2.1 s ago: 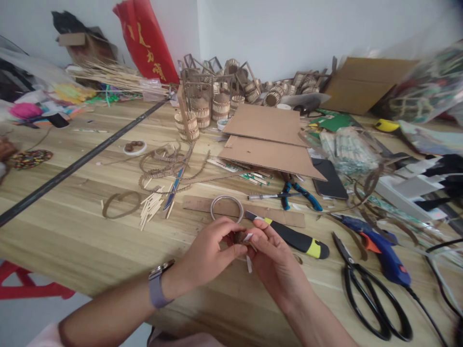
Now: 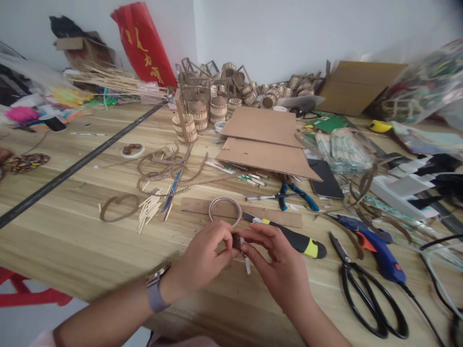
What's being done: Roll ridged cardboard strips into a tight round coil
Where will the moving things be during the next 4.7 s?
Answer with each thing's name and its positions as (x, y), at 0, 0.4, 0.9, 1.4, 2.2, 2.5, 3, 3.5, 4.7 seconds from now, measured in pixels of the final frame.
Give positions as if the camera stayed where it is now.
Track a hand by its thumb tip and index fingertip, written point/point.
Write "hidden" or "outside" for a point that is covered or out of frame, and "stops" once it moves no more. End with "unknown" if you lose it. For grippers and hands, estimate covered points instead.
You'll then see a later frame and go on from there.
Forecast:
small white tape piece: (242, 242) (243, 238) (244, 235) hidden hidden hidden hidden (248, 234) (251, 240)
left hand: (229, 246)/(226, 253) (233, 243)/(235, 255) (241, 240)/(239, 241) (244, 242)/(234, 240) (242, 235)/(229, 235) (242, 237)/(230, 237) (242, 240)/(229, 238) (242, 236)/(230, 235) (246, 246)/(234, 243)
right hand: (242, 245)/(246, 228) (241, 242)/(246, 240) (245, 241)/(246, 243) (250, 240)/(246, 235) (251, 238)/(256, 230) (251, 239)/(255, 232) (252, 238)/(252, 235) (258, 234)/(258, 232) (259, 237)/(264, 235)

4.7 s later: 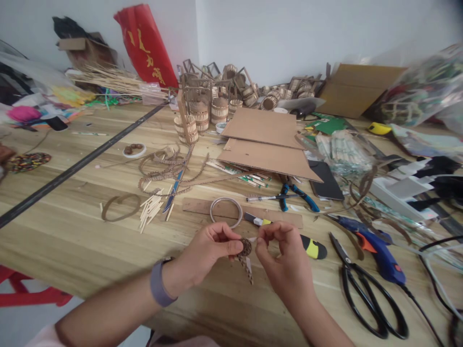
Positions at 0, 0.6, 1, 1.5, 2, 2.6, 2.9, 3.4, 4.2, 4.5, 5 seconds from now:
rolled cardboard coil: (245, 248) (242, 247) (242, 245) (242, 244) (249, 265) (235, 234) (236, 232) (234, 232) (242, 250) (242, 253) (238, 255)
small white tape piece: (252, 240) (257, 221) (259, 234) (261, 252) stops
left hand: (248, 245)/(235, 243) (244, 245)/(229, 243) (243, 243)/(226, 241) (243, 242)/(227, 240) (248, 263)/(232, 246) (238, 234)/(222, 228) (240, 231)/(222, 228) (238, 230)/(220, 228) (244, 247)/(219, 240) (244, 251)/(219, 241) (243, 254)/(216, 245)
right hand: (261, 237)/(265, 235) (267, 232)/(259, 230) (256, 250)/(252, 228) (246, 250)/(255, 224) (238, 268)/(238, 235) (234, 273)/(247, 234) (238, 268)/(226, 257) (247, 269)/(233, 270) (257, 249)/(262, 266) (258, 251)/(263, 269) (245, 251)/(255, 251)

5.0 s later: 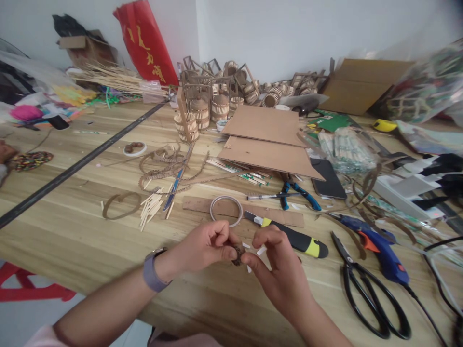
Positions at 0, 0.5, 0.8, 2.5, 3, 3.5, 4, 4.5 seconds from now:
rolled cardboard coil: (238, 254) (237, 247) (244, 255) (209, 209) (231, 250) (235, 252) (239, 257) (242, 266)
long ridged cardboard strip: hidden hidden hidden (226, 213) (202, 210) (204, 212) (201, 218) (202, 222)
black scissors: (365, 282) (365, 282) (365, 282) (365, 282) (364, 278) (364, 274) (261, 266) (257, 263)
left hand: (242, 253)/(215, 244) (239, 243)/(219, 238) (240, 242)/(230, 242) (213, 213)/(213, 202) (231, 261)/(231, 252) (238, 264)/(234, 255) (244, 264)/(240, 250) (248, 275)/(247, 250)
right hand: (245, 250)/(255, 250) (244, 259)/(247, 230) (239, 257)/(247, 234) (258, 245)/(252, 239) unknown

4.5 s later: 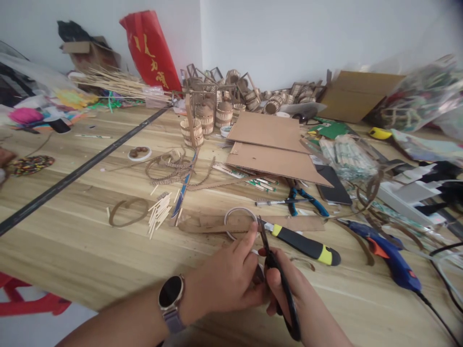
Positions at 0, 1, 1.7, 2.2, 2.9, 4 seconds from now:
rolled cardboard coil: (257, 276) (262, 286) (263, 253) (259, 249) (268, 257) (269, 259)
long ridged cardboard strip: (213, 229) (234, 230) (300, 271) (326, 253) (303, 267) (316, 272)
black scissors: (276, 273) (339, 248) stops
left hand: (264, 285)/(261, 258) (275, 300)/(276, 299) (260, 236)/(269, 266) (258, 237)/(272, 259) (272, 247)/(271, 262) (277, 260)/(282, 256)
right hand: (262, 262)/(255, 266) (303, 256)/(298, 226) (296, 273)/(284, 253) (312, 260)/(300, 231) (280, 259)/(270, 248) (282, 263)/(276, 259)

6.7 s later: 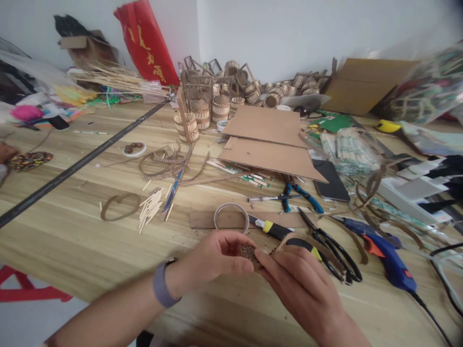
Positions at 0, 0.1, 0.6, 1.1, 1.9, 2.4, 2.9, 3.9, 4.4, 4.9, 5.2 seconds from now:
rolled cardboard coil: (249, 255) (247, 258) (250, 255) (250, 253) (249, 244) (243, 240) (247, 245) (249, 241) (237, 237) (238, 243) (240, 260)
long ridged cardboard strip: (304, 243) (300, 238) (297, 236) (296, 237) (306, 233) (316, 242) (320, 272) (269, 223) (242, 195) (265, 263) (281, 286)
thin white tape roll: (231, 220) (231, 220) (231, 220) (231, 220) (231, 220) (231, 220) (231, 220) (231, 220) (231, 220) (231, 220) (246, 230)
left hand: (258, 271)/(259, 252) (256, 276)/(260, 258) (258, 277)/(258, 257) (256, 271)/(258, 255) (260, 262)/(254, 241) (251, 253)/(252, 236) (252, 260)/(260, 238) (255, 245)/(258, 249) (243, 230)/(249, 233) (244, 253)/(253, 241) (244, 279)/(249, 262)
right hand: (267, 266)/(250, 255) (267, 269)/(250, 257) (268, 262)/(250, 252) (267, 261)/(250, 251) (271, 258)/(250, 245) (262, 262)/(249, 254) (259, 254)/(260, 256) (259, 241)/(253, 243) (260, 239)/(253, 240) (248, 240)/(232, 235) (269, 235)/(259, 228)

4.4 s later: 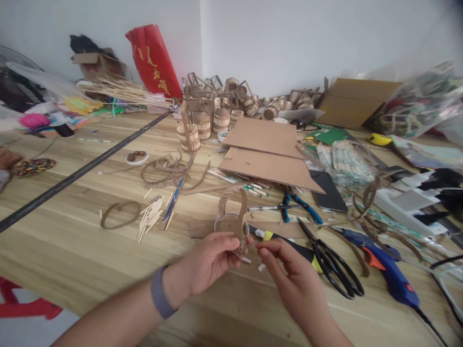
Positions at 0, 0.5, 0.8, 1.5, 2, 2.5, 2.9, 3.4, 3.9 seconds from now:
rolled cardboard coil: (237, 247) (239, 253) (240, 272) (238, 252) (241, 262) (242, 266) (242, 251) (246, 258) (247, 261)
long ridged cardboard strip: (242, 204) (265, 274) (283, 299) (297, 295) (295, 311) (305, 313) (269, 309) (295, 318) (291, 321)
thin white tape roll: (231, 229) (231, 229) (247, 239) (237, 219) (241, 228) (245, 228) (235, 212) stops
small white tape piece: hidden hidden hidden hidden (263, 237) (277, 238) (274, 238) (260, 255) (258, 253)
left hand: (244, 240)/(250, 243) (245, 264)/(254, 251) (244, 292)/(249, 274) (242, 263)/(243, 252) (243, 273)/(245, 260) (246, 273)/(246, 264) (243, 258)/(251, 243) (254, 268)/(253, 256) (252, 269)/(255, 259)
right hand: (261, 249)/(254, 251) (248, 251)/(232, 245) (270, 246)/(260, 238) (280, 234)/(284, 218) (271, 241)/(264, 227) (281, 230)/(298, 225) (279, 237)/(283, 220) (264, 249)/(260, 230) (260, 252)/(257, 232)

